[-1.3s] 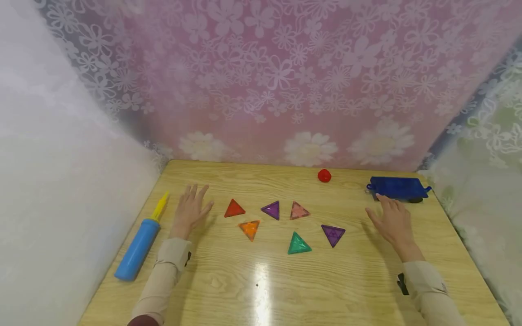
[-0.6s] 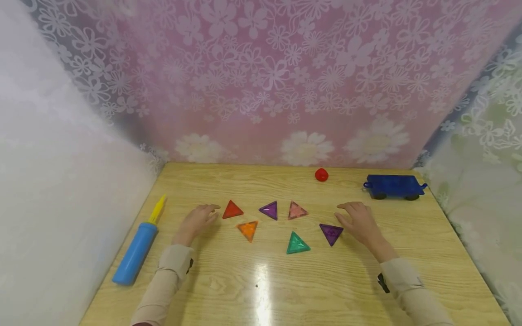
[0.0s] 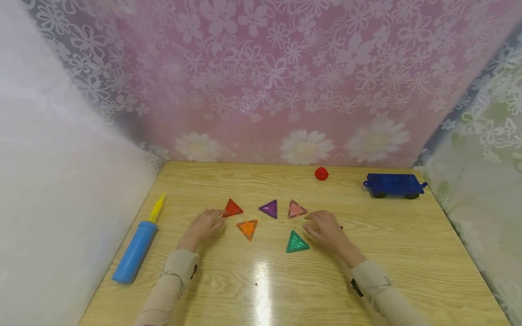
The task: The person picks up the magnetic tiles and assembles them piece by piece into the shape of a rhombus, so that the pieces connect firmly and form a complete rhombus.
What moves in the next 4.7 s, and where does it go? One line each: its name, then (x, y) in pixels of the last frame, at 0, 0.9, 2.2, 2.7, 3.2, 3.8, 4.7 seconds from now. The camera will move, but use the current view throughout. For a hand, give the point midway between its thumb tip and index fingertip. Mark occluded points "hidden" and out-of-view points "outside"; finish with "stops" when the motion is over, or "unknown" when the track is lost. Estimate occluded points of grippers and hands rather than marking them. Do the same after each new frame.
red triangular magnetic tile: (232, 209) (232, 209) (232, 213) (233, 219) (236, 226) (238, 232) (237, 232)
orange triangular magnetic tile: (248, 228) (248, 228) hidden (256, 236) (259, 240) stops
left hand: (232, 216) (237, 218) (235, 222) (238, 228) (242, 235) stops
right hand: (310, 222) (267, 233) unknown

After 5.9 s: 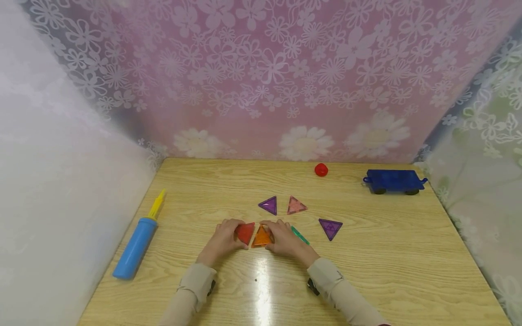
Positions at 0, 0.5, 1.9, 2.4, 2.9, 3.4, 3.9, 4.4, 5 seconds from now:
purple triangular magnetic tile: (270, 206) (270, 206) (270, 206) (270, 206) (270, 206) (269, 205) (269, 211) (269, 218) (269, 221)
right hand: (267, 234) (266, 235) (266, 237) (266, 239) (270, 228) (274, 223) (275, 229) (276, 236) (279, 226)

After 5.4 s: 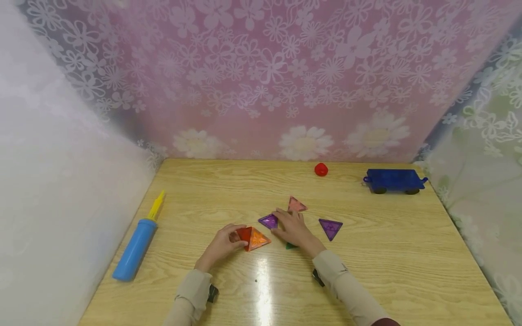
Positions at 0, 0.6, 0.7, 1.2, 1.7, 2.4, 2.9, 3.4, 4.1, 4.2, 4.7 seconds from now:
purple triangular magnetic tile: (269, 221) (269, 223) (268, 224) (267, 227) (266, 227) (264, 228) (263, 233) (263, 232) (261, 230) (261, 230) (255, 227)
left hand: (253, 234) (253, 234) (253, 234) (254, 233) (255, 232) (258, 231) stops
right hand: (277, 220) (276, 222) (276, 222) (275, 224) (274, 224) (268, 227) (264, 231) (264, 233) (266, 230) (266, 230) (279, 230)

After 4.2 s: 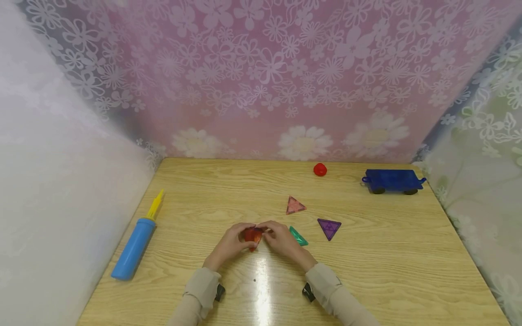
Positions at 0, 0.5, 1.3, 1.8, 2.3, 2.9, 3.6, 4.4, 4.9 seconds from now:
red triangular magnetic tile: (249, 235) (246, 233) (238, 226) stops
orange triangular magnetic tile: (257, 238) (254, 234) (246, 228) stops
purple triangular magnetic tile: (260, 230) (254, 227) (244, 220) stops
green triangular magnetic tile: (298, 236) (296, 236) (294, 236) (295, 236) (286, 241) (280, 244) stops
purple triangular magnetic tile: (329, 228) (329, 228) (329, 228) (329, 228) (329, 228) (329, 228) (328, 226) (320, 231) (305, 236)
left hand: (262, 234) (259, 232) (250, 226) (250, 226) (250, 226) (251, 222) (283, 246) (285, 252) (284, 250)
right hand: (265, 230) (278, 230) (298, 236) (300, 240) (293, 245) (294, 241) (334, 225) (329, 232) (312, 237)

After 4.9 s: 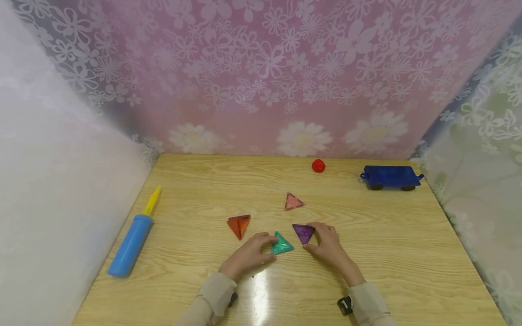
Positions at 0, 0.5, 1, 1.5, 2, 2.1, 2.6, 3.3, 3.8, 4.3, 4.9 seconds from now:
pink triangular magnetic tile: (293, 202) (293, 202) (293, 202) (293, 202) (293, 202) (293, 202) (293, 202) (293, 202) (293, 202) (292, 203) (299, 214)
green triangular magnetic tile: (281, 244) (281, 243) (280, 240) (279, 239) (280, 238) (280, 238) (279, 238) (276, 235) stops
purple triangular magnetic tile: (303, 233) (303, 234) (302, 236) (300, 238) (294, 238) (294, 238) (293, 238) (288, 238) stops
left hand: (283, 247) (286, 239) (285, 238) (285, 237) (285, 237) (285, 237) (284, 237) (283, 233) stops
right hand: (311, 234) (306, 234) (306, 236) (303, 238) (298, 239) (298, 238) (298, 239) (292, 238) (294, 230) (295, 216) (305, 216)

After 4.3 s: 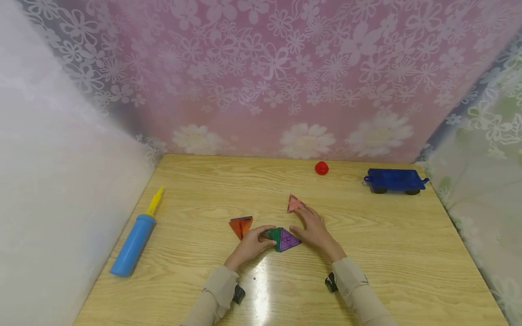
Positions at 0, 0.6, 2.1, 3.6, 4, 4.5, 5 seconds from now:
pink triangular magnetic tile: (294, 205) (302, 217) (302, 220) (292, 229) (289, 231) stops
right hand: (298, 218) (308, 218) (311, 218) (296, 230) (293, 231) stops

